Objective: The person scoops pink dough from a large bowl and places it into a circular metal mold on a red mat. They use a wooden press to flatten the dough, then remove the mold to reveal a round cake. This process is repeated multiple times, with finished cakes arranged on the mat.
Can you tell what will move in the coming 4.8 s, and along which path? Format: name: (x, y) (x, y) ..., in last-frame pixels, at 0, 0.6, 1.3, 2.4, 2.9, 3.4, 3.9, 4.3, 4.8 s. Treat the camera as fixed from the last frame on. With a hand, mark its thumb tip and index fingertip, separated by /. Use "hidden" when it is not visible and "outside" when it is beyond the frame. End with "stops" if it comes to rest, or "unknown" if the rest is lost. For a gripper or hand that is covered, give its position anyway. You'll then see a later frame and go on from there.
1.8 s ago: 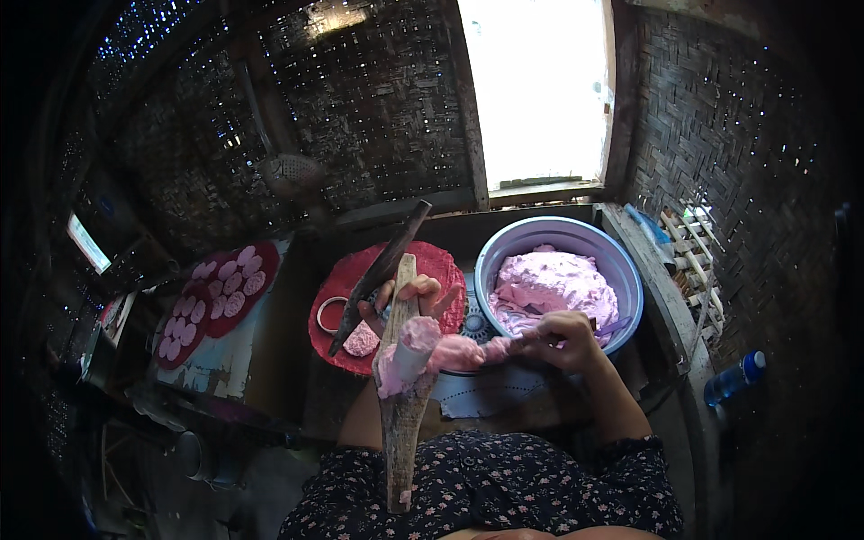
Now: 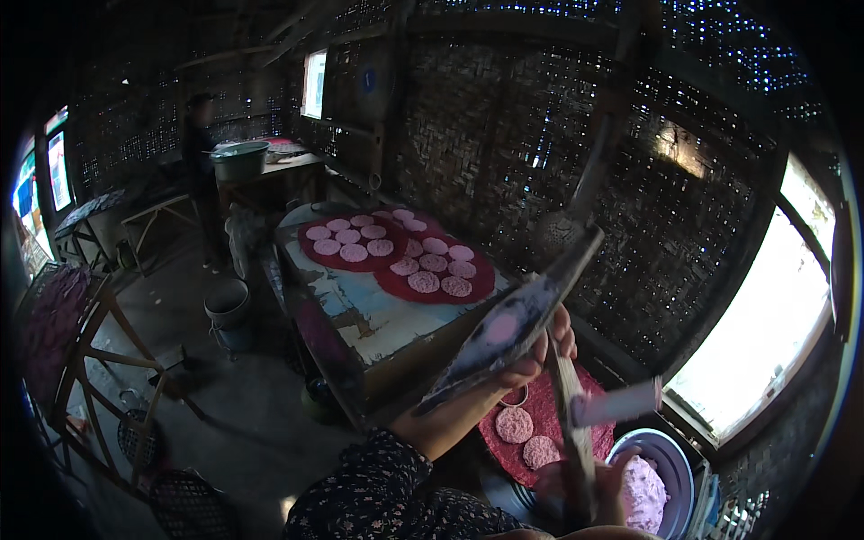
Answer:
wooden press handle with white plunger: (578, 412) (572, 357) (562, 355) (561, 363) (555, 347) (542, 362) (553, 362) (504, 348) (364, 352)
wooden press handle with metal barrel: (502, 331) (501, 355) (526, 359) (528, 376) (534, 359) (520, 373) (531, 372) (463, 378) (388, 379)
left hand: (539, 372)/(539, 355) (515, 379)/(519, 357) (532, 378)/(532, 352) (478, 290)/(511, 287) (481, 278)/(510, 281) (473, 290)/(499, 297) (476, 283)/(514, 289) (501, 362)/(499, 331) (406, 348)/(401, 370)
right hand: (639, 457)/(590, 443) (553, 397)/(586, 326) (571, 390)/(560, 372) (594, 379)/(559, 406) (581, 369)/(567, 390) (568, 389)/(557, 410) (577, 386)/(558, 408) (540, 360)/(528, 367) (524, 393)/(529, 397)

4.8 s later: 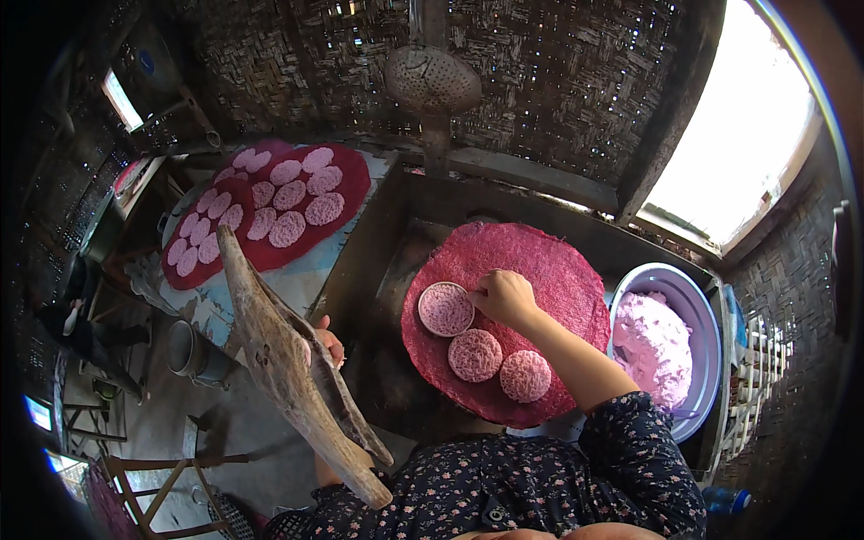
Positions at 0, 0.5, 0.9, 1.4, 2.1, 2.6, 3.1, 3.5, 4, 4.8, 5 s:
wooden press handle with white plunger: (281, 358) (265, 370) (249, 386) (255, 400) (282, 408) (546, 320) (583, 334) (560, 334) (554, 312) (550, 312) (580, 302)
wooden press handle with metal barrel: (321, 367) (305, 371) (287, 385) (299, 399) (326, 406) (501, 332) (555, 354) (542, 358) (546, 338) hidden hidden
circular ring mold: (445, 309) (452, 295) (558, 327) (563, 341) (530, 374) stops
left hand: (319, 316)/(325, 352) (271, 360)/(302, 359) (286, 378)/(299, 360) (288, 391)/(308, 382) (315, 399)/(330, 379) (525, 347)/(514, 310) (446, 222)/(512, 210) (438, 252)/(481, 240) (437, 233)/(476, 225) (388, 213)/(453, 198) (544, 334)/(553, 288)
right hand: (474, 297)/(483, 297) (484, 283)/(488, 281) (579, 313)/(582, 310) (588, 323)/(594, 320) (589, 360)/(587, 360) (598, 388)/(550, 400) (628, 350)/(594, 385) (610, 348)/(593, 388) (604, 332)/(604, 361) (598, 356)/(587, 364) (605, 359)/(586, 365)

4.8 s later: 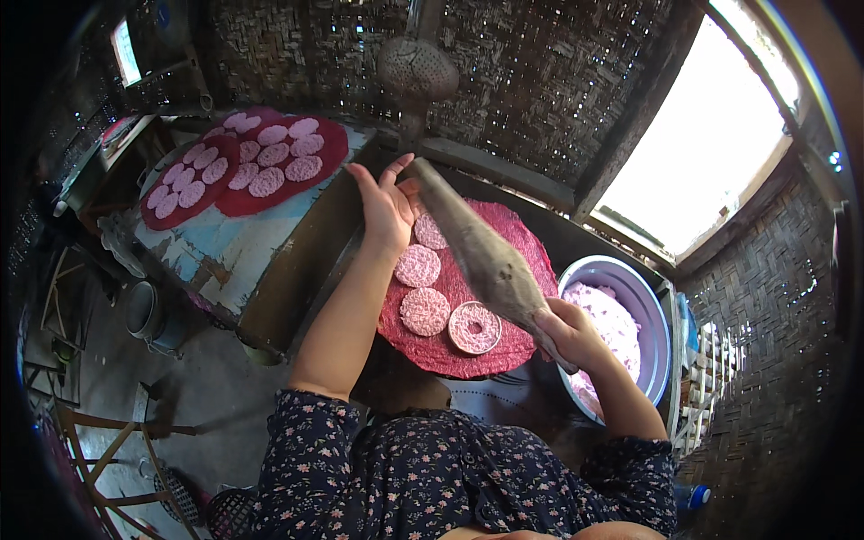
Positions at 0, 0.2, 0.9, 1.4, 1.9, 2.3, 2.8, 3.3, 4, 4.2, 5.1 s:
wooden press handle with white plunger: (497, 270) (524, 260) (661, 376) (710, 402) (582, 346) (453, 380) (433, 395) (460, 389) (468, 406) (465, 410) (499, 408)
wooden press handle with metal barrel: hidden hidden (583, 364) (571, 360) (503, 360) (350, 394) (351, 357) (394, 340) (398, 357) (395, 367) (422, 394)
wooden dough spatula: (597, 407) (597, 407) (597, 407) (597, 407) (597, 407) (592, 414) (616, 400) (575, 410) (577, 417) (588, 415) (583, 408)
left hand: (362, 165)/(419, 161) (487, 269)/(499, 239) (565, 372)/(569, 350) (571, 384)/(580, 355) (509, 376)/(508, 343) (356, 432)/(360, 385) (362, 412)/(352, 370) (411, 390)/(389, 359) (421, 420)/(395, 381) (415, 423)/(395, 386) (459, 442)/(420, 405)
right hand: (540, 312)/(531, 325) (547, 314)/(530, 323) (620, 388)/(646, 341) (764, 391)/(777, 371) (628, 388)/(634, 366) (585, 406)/(590, 409) (616, 403)/(613, 403) (585, 411)/(580, 409) (590, 416)/(584, 416) (599, 414)/(594, 411) (589, 407)/(587, 407)

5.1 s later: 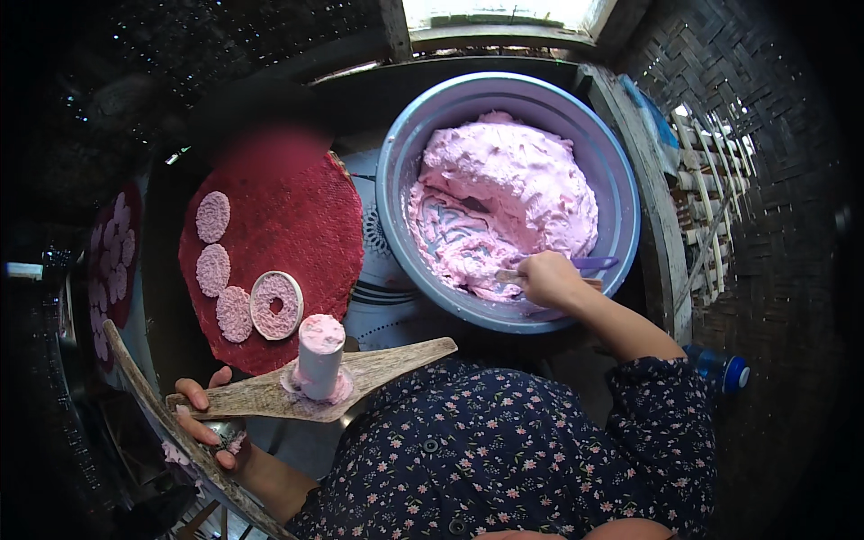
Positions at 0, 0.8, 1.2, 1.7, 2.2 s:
wooden press handle with white plunger: (319, 383) (399, 305) (354, 343) (305, 385) (313, 376)
wooden press handle with metal barrel: (182, 435) (324, 267) (319, 306) (231, 352) (238, 342)
wooden dough spatula: (529, 279) (443, 266) (369, 379) (262, 497) (262, 438)
left hand: (232, 463)/(212, 429) (345, 282)/(321, 236) (337, 333)/(295, 278) (224, 350)/(217, 344) (255, 350)/(238, 316)
right hand: (530, 282)/(530, 280) (489, 299)/(467, 262) (442, 308)/(411, 252) (351, 411)/(335, 410) (338, 400)/(331, 355)

